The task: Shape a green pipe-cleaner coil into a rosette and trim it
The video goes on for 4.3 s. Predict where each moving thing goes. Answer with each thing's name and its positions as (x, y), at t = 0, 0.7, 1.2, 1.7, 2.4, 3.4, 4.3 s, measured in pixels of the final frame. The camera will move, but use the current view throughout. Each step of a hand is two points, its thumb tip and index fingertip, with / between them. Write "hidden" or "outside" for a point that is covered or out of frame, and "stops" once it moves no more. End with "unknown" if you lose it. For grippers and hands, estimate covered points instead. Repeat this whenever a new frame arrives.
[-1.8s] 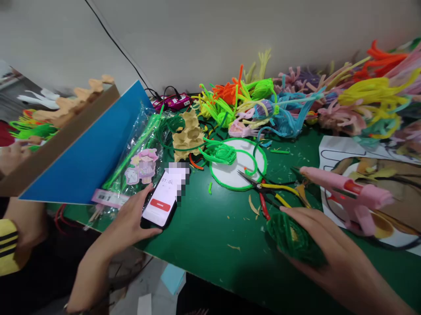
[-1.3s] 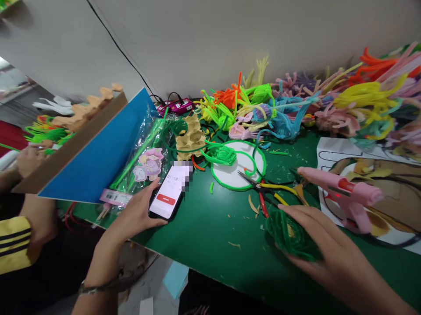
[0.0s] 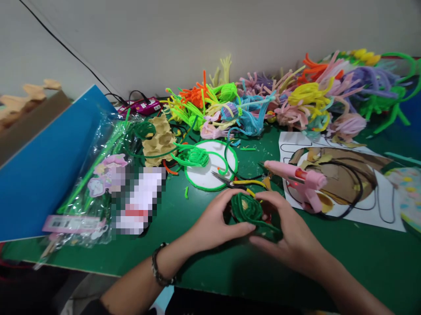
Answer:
left hand: (256, 228)/(250, 195) (259, 219)/(255, 201) (239, 210)/(255, 220) (238, 216)/(256, 214) (243, 215)/(259, 201) (246, 211)/(260, 202) (248, 217)/(261, 200)
right hand: (252, 227)/(252, 199) (263, 216)/(254, 220) (270, 220)/(263, 227) (271, 220)/(264, 226) (269, 220)/(262, 229) (264, 226)/(257, 236) (263, 225)/(258, 234)

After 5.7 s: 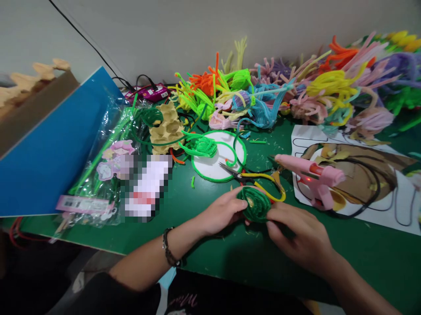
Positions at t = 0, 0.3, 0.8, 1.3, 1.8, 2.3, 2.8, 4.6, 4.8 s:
left hand: (253, 204)/(265, 196) (252, 204)/(264, 197) (253, 200)/(258, 198) (253, 195)/(259, 196) (252, 201)/(255, 195) (248, 202)/(252, 191) (244, 203)/(258, 192) (249, 199)/(249, 203) (247, 199)/(247, 201)
right hand: (270, 217)/(264, 225) (269, 215)/(264, 224) (271, 212)/(267, 219) (278, 206)/(273, 209) (268, 216)/(272, 227) (260, 217)/(263, 228) (253, 220)/(256, 231) (261, 222)/(262, 231) (257, 221)/(256, 227)

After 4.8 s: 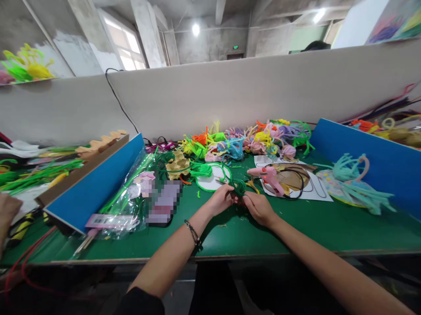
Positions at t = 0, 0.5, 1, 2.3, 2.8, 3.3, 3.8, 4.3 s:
left hand: (235, 189)/(235, 189) (232, 188)/(232, 186) (230, 189)/(236, 180) (232, 192)/(238, 182) (235, 195)/(237, 178) (237, 198)/(238, 181) (237, 201)/(240, 182) (237, 198)/(245, 181)
right hand: (242, 195)/(245, 207) (238, 195)/(240, 206) (237, 194)/(240, 207) (237, 197)/(240, 209) (242, 185)/(235, 183) (237, 193)/(236, 190) (238, 194)/(241, 192) (240, 188)/(236, 188)

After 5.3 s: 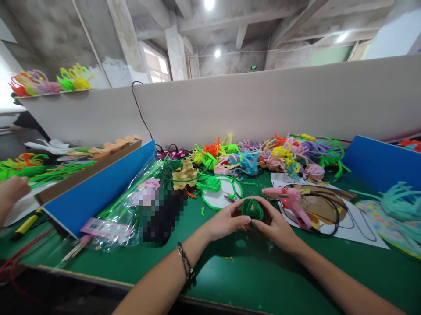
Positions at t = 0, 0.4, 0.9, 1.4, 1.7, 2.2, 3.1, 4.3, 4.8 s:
dark green pipe-cleaner rosette: (252, 211) (248, 209) (241, 210) (230, 214) (231, 213) (216, 200) (217, 215) stops
green pipe-cleaner coil with tan core: (176, 165) (176, 165) (176, 165) (176, 165) (176, 165) (176, 165) (176, 165) hidden (154, 159)
left hand: (254, 221)/(256, 201) (258, 221)/(255, 204) (252, 216)/(244, 217) (237, 221)/(232, 223) (239, 221)/(233, 222) (215, 198)/(222, 210) (210, 210)/(209, 202) unknown
right hand: (248, 219)/(244, 201) (249, 216)/(241, 201) (244, 220)/(250, 212) (244, 234)/(246, 240) (239, 238)/(243, 251) (236, 243)/(236, 252) (258, 225)/(258, 233) (248, 240)/(246, 249) (246, 242)/(245, 249)

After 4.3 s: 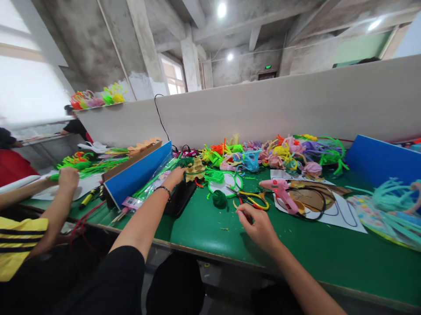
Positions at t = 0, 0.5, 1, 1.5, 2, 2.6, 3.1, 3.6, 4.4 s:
green pipe-cleaner coil with tan core: hidden (171, 156) (245, 237) (234, 241) (248, 219) (237, 224) (231, 222) (232, 225) (222, 210)
red and yellow handled scissors: (244, 197) (244, 197) (244, 197) (244, 197) (244, 197) (244, 197) (244, 197) (244, 197) (247, 206)
right hand: (237, 212)/(236, 219) (236, 214)/(235, 219) (239, 213)/(225, 199) (235, 216)/(219, 231) (259, 204)/(243, 210) (260, 205)/(251, 223) (257, 211)/(257, 240) (259, 203)/(256, 228) (254, 212)/(253, 209)

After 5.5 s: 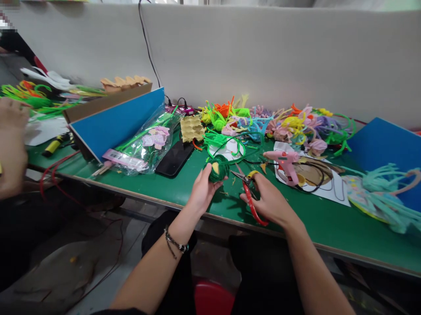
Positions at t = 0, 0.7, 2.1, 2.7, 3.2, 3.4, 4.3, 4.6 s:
green pipe-cleaner coil with tan core: (218, 170) (225, 178) (231, 181) (232, 181) (225, 175) (228, 175) (190, 170) (187, 133)
red and yellow handled scissors: (249, 187) (243, 190) (246, 196) (249, 195) (261, 183) (260, 182) (255, 185) (253, 186)
left hand: (210, 163)/(216, 166) (225, 171)/(226, 169) (232, 172)/(232, 175) (232, 172)/(233, 178) (220, 168)/(226, 171) (222, 167)/(224, 160) (189, 160)/(192, 167) (194, 132)/(187, 124)
right hand: (239, 192)/(246, 185) (234, 193)/(240, 188) (237, 201)/(240, 193) (237, 198)/(241, 196) (251, 182)/(253, 186) (250, 181)/(251, 184) (250, 186)/(250, 188) (246, 186)/(247, 189)

